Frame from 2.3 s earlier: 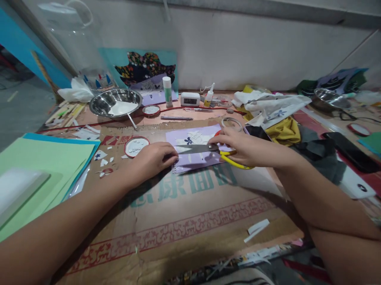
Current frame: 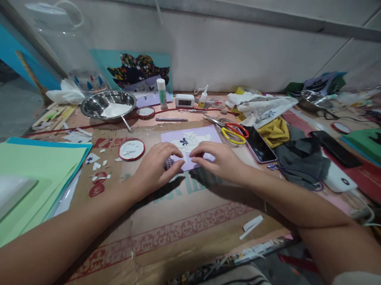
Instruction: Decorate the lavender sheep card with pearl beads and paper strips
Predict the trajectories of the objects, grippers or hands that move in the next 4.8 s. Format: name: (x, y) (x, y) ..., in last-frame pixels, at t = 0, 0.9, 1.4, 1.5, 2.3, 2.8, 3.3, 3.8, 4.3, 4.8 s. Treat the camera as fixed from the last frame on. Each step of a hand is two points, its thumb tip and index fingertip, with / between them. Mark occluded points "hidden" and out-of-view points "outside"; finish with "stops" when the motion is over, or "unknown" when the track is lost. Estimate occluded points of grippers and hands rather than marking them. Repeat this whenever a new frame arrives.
left hand: (182, 161)/(182, 157) (187, 165)/(184, 163) (188, 168)/(184, 166) (188, 167)/(184, 166) (169, 154)/(174, 152) (172, 163)/(171, 164) (169, 163)/(171, 166) (173, 157)/(172, 159) stops
right hand: (194, 157)/(192, 158) (195, 152)/(192, 153) (195, 149)/(196, 151) (196, 148)/(196, 151) (198, 150)/(196, 153) (185, 183)/(181, 183) (186, 183)/(182, 183) (191, 173)/(187, 174) (229, 133)/(223, 124) (215, 145)/(212, 126)

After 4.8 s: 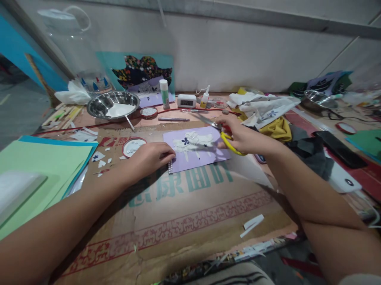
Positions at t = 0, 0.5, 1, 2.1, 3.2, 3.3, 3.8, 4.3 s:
red and yellow handled scissors: (220, 129) (212, 153) (206, 156) (225, 126) (228, 128) stops
left hand: (174, 156)/(174, 157) (174, 155)/(174, 157) (172, 157)/(173, 158) (177, 154)/(177, 156) (186, 163)/(186, 157) (187, 164)/(186, 157) (187, 164)/(186, 162) (185, 163)/(186, 162)
right hand: (216, 144)/(213, 125) (215, 160)/(208, 153) (210, 164)/(204, 157) (228, 131)/(223, 123) (188, 164)/(186, 164) (189, 164)/(187, 165) (207, 144)/(205, 145) (208, 146)/(207, 148)

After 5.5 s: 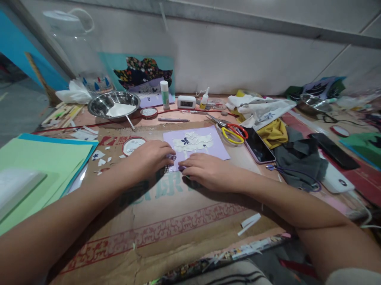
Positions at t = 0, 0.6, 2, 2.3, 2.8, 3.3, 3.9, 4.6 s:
red and yellow handled scissors: (227, 129) (227, 129) (227, 123) (215, 137) (207, 154) (206, 155) (206, 157) (225, 128)
left hand: (174, 161)/(175, 156) (173, 161)/(171, 163) (174, 155)/(173, 158) (174, 154)/(173, 157) (173, 155)/(172, 156) (173, 155)/(172, 157) (174, 156)/(172, 158) (173, 149)/(173, 151)
right hand: (190, 177)/(183, 175) (185, 188)/(181, 184) (228, 132)/(223, 119) (217, 144)/(205, 132) (214, 158)/(204, 152) (211, 159)/(203, 155) (211, 161)/(205, 159) (227, 133)/(220, 121)

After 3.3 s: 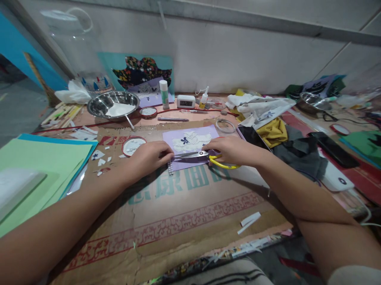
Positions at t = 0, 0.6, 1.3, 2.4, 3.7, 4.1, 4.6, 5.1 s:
red and yellow handled scissors: (205, 154) (205, 156) (224, 127) stops
left hand: (173, 154)/(171, 157) (173, 156)/(172, 157) (173, 148)/(172, 150) (184, 160)/(183, 156) (181, 161)/(183, 160) (167, 151)/(172, 147) (176, 160)/(175, 156) (173, 156)/(174, 157)
right hand: (211, 158)/(203, 154) (211, 160)/(205, 158) (226, 132)/(220, 120) (187, 160)/(184, 161) (190, 158)/(187, 161) (209, 137)/(203, 137) (228, 132)/(222, 125) (227, 133)/(222, 121)

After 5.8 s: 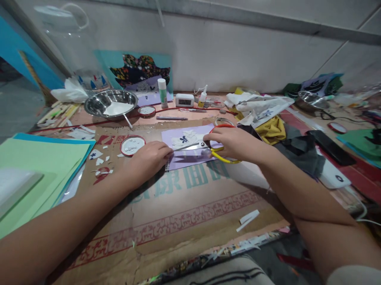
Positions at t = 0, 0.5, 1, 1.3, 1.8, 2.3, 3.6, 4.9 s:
red and yellow handled scissors: (208, 146) (205, 149) (202, 150) (201, 151) (208, 145) (226, 122) (228, 125) (228, 125)
left hand: (169, 155)/(171, 155) (169, 151)/(171, 151) (169, 151)/(170, 152) (169, 152)/(171, 152) (169, 151)/(170, 151) (170, 148)/(171, 145) (183, 160)/(181, 157) (180, 162)/(179, 160)
right hand: (210, 153)/(205, 143) (210, 153)/(205, 147) (207, 156)/(203, 147) (209, 153)/(203, 148) (212, 151)/(208, 144) (227, 128)/(224, 118) (193, 153)/(190, 154) (201, 154)/(199, 158)

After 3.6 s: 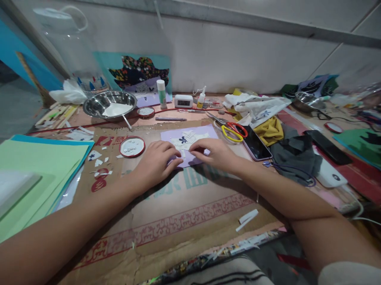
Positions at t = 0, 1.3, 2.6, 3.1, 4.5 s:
red and yellow handled scissors: (226, 126) (226, 126) (226, 126) (226, 126) (214, 133)
left hand: (183, 161)/(181, 158) (179, 162)/(178, 161) (170, 156)/(169, 157) (170, 153)/(168, 155) (170, 152)/(169, 152)
right hand: (193, 154)/(189, 155) (200, 155)/(198, 159) (184, 192)/(180, 185) (183, 194)/(180, 187) (219, 142)/(209, 131)

